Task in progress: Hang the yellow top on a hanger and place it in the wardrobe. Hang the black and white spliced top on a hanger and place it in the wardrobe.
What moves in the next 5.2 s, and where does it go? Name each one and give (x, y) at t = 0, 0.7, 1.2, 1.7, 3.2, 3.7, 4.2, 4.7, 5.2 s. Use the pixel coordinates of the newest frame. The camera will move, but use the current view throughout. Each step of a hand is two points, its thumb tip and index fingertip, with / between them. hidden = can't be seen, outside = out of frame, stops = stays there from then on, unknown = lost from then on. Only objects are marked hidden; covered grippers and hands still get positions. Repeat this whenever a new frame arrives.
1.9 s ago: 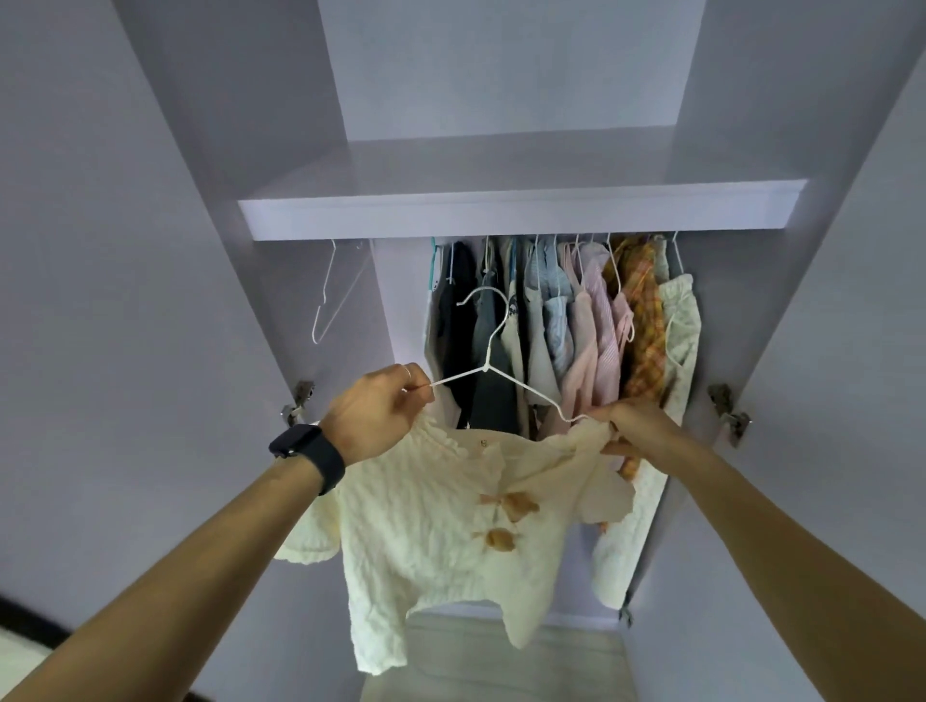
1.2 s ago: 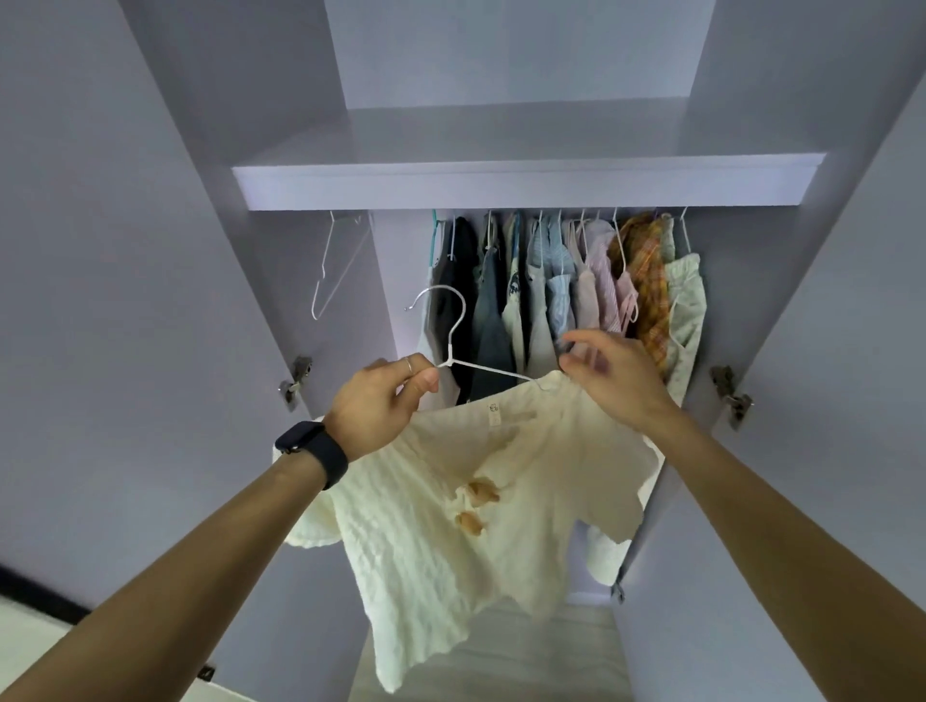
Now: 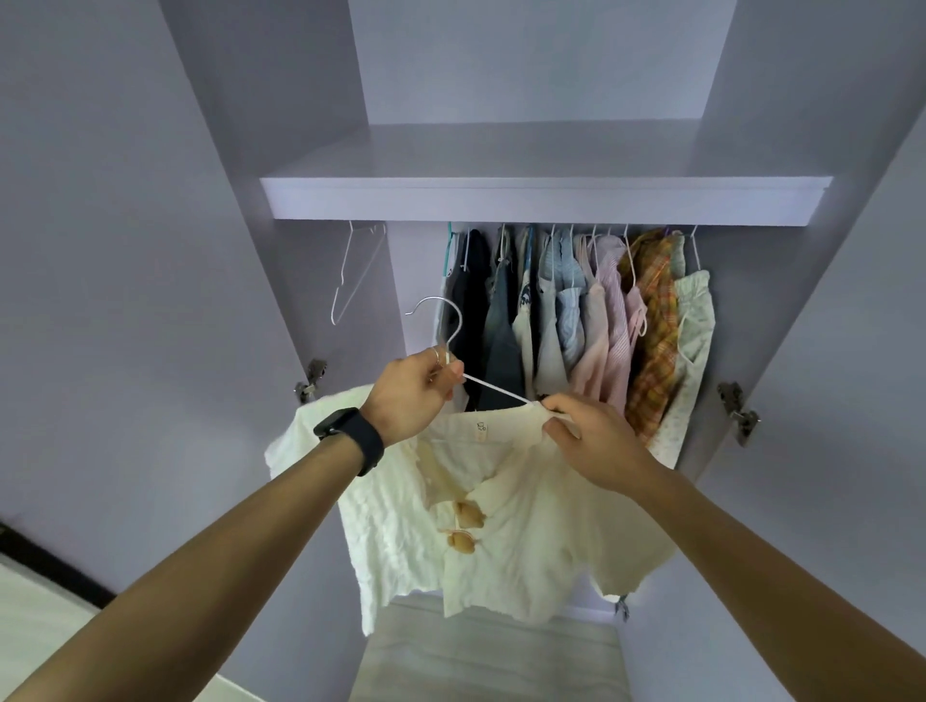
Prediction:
pale yellow top: (477, 507) (492, 499) (404, 454) (376, 400) (393, 357) (371, 319) hidden hidden hidden
white wire hanger: (456, 379) (442, 358) (403, 318) (383, 311) (400, 239) hidden hidden hidden hidden
left hand: (455, 361)/(451, 381) (443, 344)/(433, 359) (371, 315)/(374, 304) (347, 253)/(345, 192) (330, 263)/(346, 207) (416, 410)/(439, 366) outside unknown
right hand: (549, 421)/(540, 417) (517, 405)/(512, 412) (454, 381)/(449, 387) (396, 353)/(400, 356) (388, 301)/(405, 279) (462, 446)/(469, 421) outside unknown

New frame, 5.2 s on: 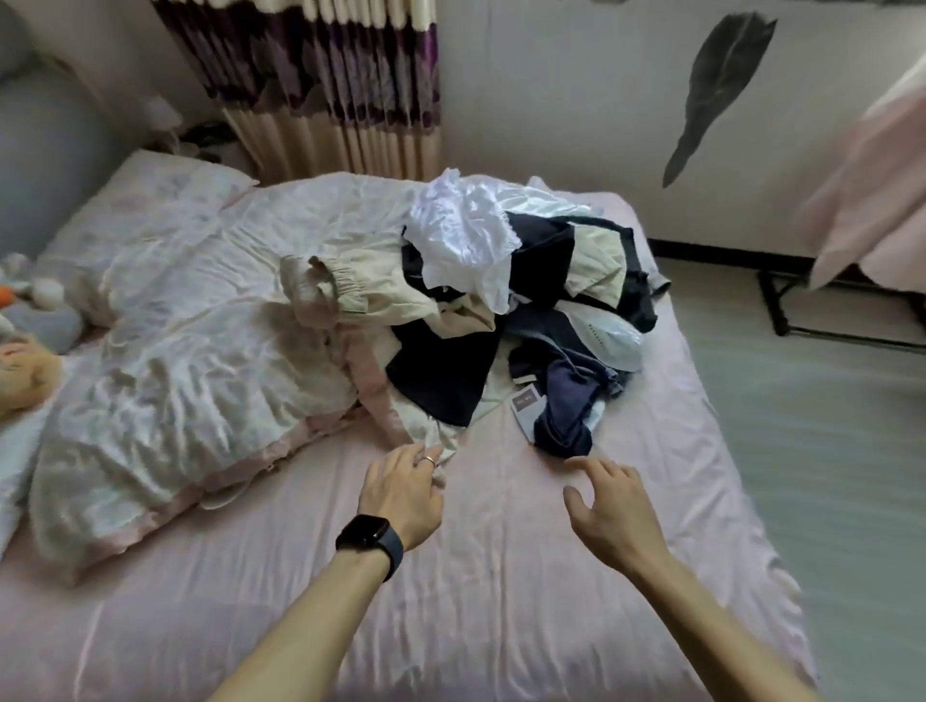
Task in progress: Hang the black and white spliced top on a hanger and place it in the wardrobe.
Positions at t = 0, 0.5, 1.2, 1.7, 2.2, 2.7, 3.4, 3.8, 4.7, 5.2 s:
black top with white collar: (561, 402) (561, 402) (570, 399) (572, 449) (491, 426) outside outside outside hidden hidden
left hand: (432, 481)/(439, 440) (510, 452)/(510, 422) (502, 486)/(503, 472) (563, 422)/(536, 349) (452, 493)/(443, 475) (360, 644)/(328, 675) unknown
right hand: (570, 489)/(568, 463) (590, 447)/(599, 423) (592, 435)/(589, 420) (589, 388)/(581, 386) (523, 394)/(515, 399) outside/(294, 613) unknown

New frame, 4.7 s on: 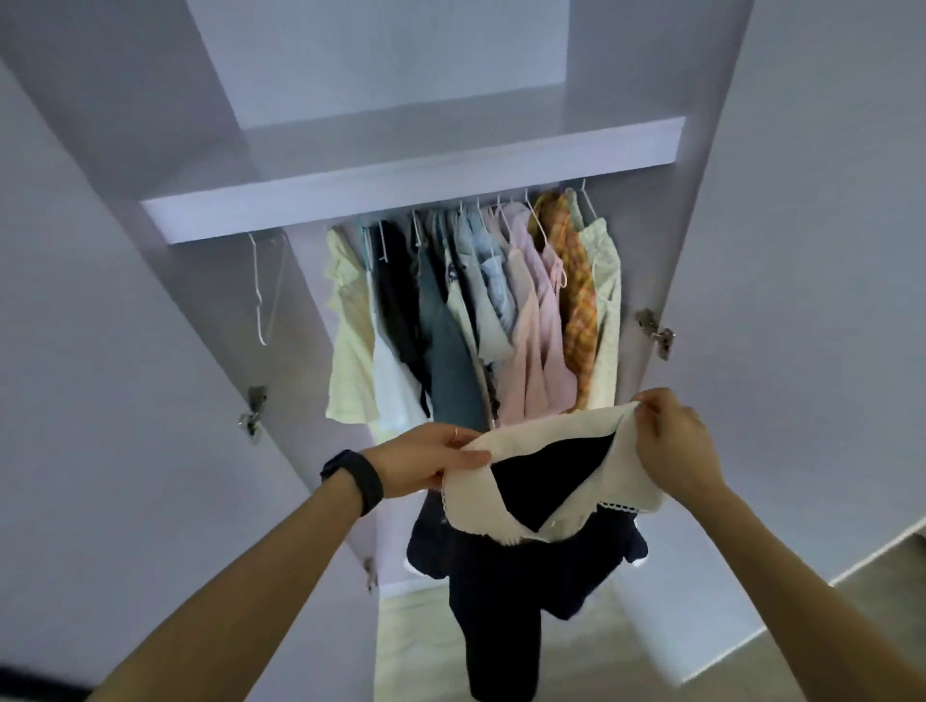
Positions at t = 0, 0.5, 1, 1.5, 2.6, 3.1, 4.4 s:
black top with white collar: (528, 536) (455, 452) (419, 426) (412, 438) (242, 447) (235, 454) (491, 559)
white wire hanger: (266, 287) (266, 287) (266, 287) (266, 287) (263, 284) (263, 267) (462, 405)
left hand: (487, 456)/(498, 451) (409, 396)/(404, 390) (359, 318)/(349, 307) (328, 349)/(327, 331) (154, 364)/(159, 338) (167, 372)/(167, 345) (442, 441)/(454, 440)
right hand: (649, 408)/(638, 402) (545, 355)/(539, 356) (488, 311)/(492, 318) (447, 338)/(436, 330) (255, 321)/(272, 313) (260, 298)/(266, 298) (559, 484)/(585, 534)

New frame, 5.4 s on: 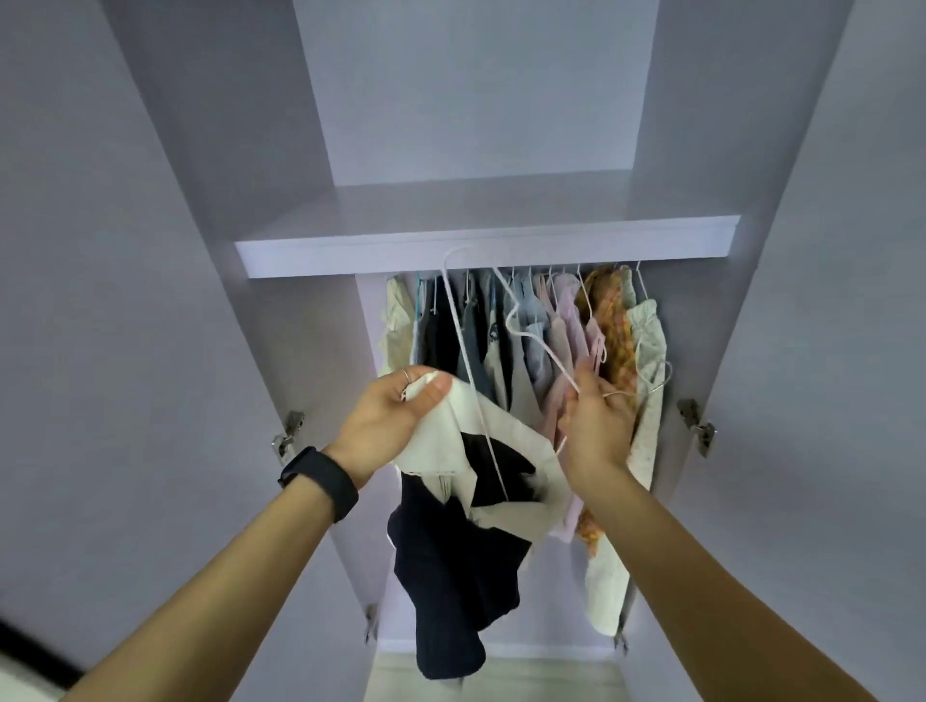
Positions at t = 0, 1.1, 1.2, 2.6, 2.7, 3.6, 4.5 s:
black top with white collar: (463, 514) (475, 393) (487, 393) (471, 427) (457, 415) (442, 401) (553, 474)
white wire hanger: (514, 369) (512, 297) (523, 294) (542, 249) (559, 252) (498, 318) (514, 340)
left hand: (447, 375)/(455, 388) (348, 250)/(344, 266) (350, 255)/(349, 272) (473, 259)/(480, 269) (472, 250)/(479, 261) (391, 205)/(399, 224) (481, 349)/(484, 354)
right hand: (582, 361)/(576, 395) (564, 274)/(566, 325) (568, 270)/(563, 315) (581, 252)/(598, 285) (583, 285)/(599, 307) (536, 343)/(544, 375) (510, 312)/(552, 349)

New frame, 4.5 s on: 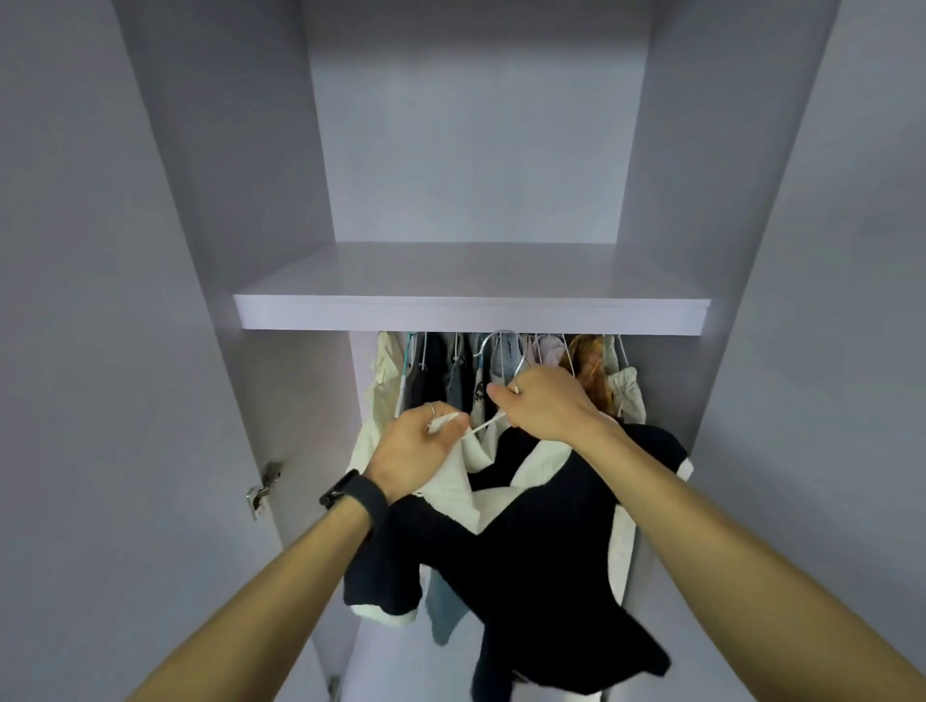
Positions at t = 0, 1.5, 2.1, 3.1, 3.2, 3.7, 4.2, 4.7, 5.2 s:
black top with white collar: (528, 550) (425, 533) (421, 563) (431, 576) (438, 573) (366, 550) (331, 471) (325, 426) (312, 406)
white wire hanger: (492, 420) (410, 452) (438, 449) (420, 467) (414, 465) (339, 422) (332, 379) (327, 337) hidden
left hand: (463, 418)/(466, 423) (408, 427)/(393, 444) (386, 446)/(385, 451) (413, 454)/(412, 459) (401, 451)/(401, 458) (303, 399)/(304, 358) (274, 356)/(294, 307) (276, 352)/(300, 318) (271, 371)/(294, 312)
right hand: (493, 383)/(531, 422) (483, 433)/(482, 436) (490, 447)/(518, 472) (481, 481)/(471, 470) (481, 488)/(480, 492) (370, 444)/(374, 458) (335, 402)/(337, 396) (317, 359)/(336, 348) (315, 404)/(326, 391)

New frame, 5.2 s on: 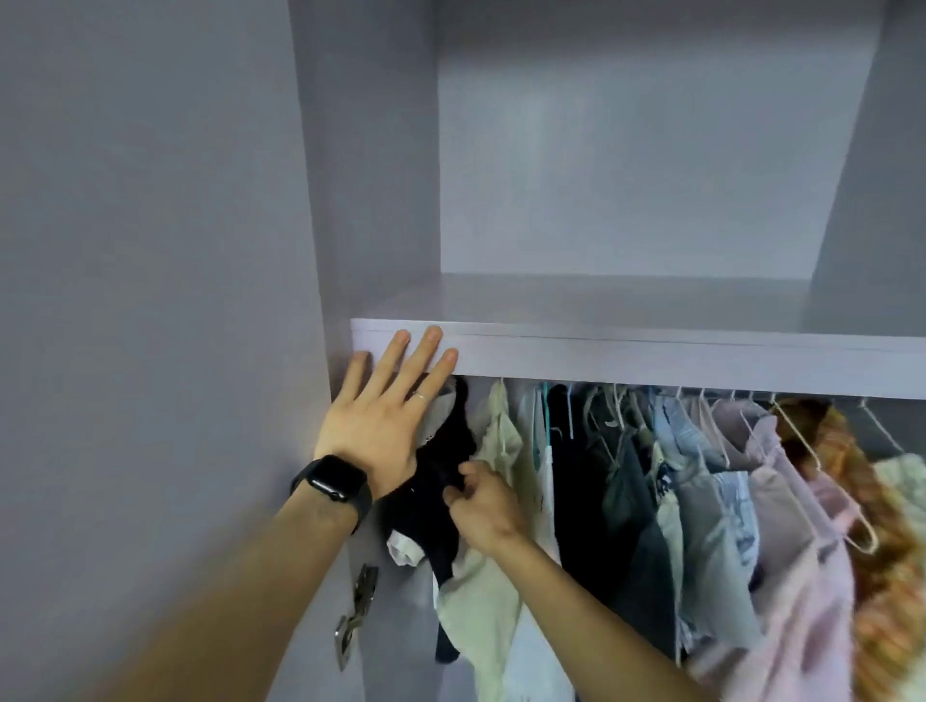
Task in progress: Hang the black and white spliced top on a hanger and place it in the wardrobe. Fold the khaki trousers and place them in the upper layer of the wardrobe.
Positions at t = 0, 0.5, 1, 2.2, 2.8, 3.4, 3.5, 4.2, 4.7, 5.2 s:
left hand: (397, 436)/(441, 347) outside unknown
right hand: (443, 489)/(452, 468) outside unknown

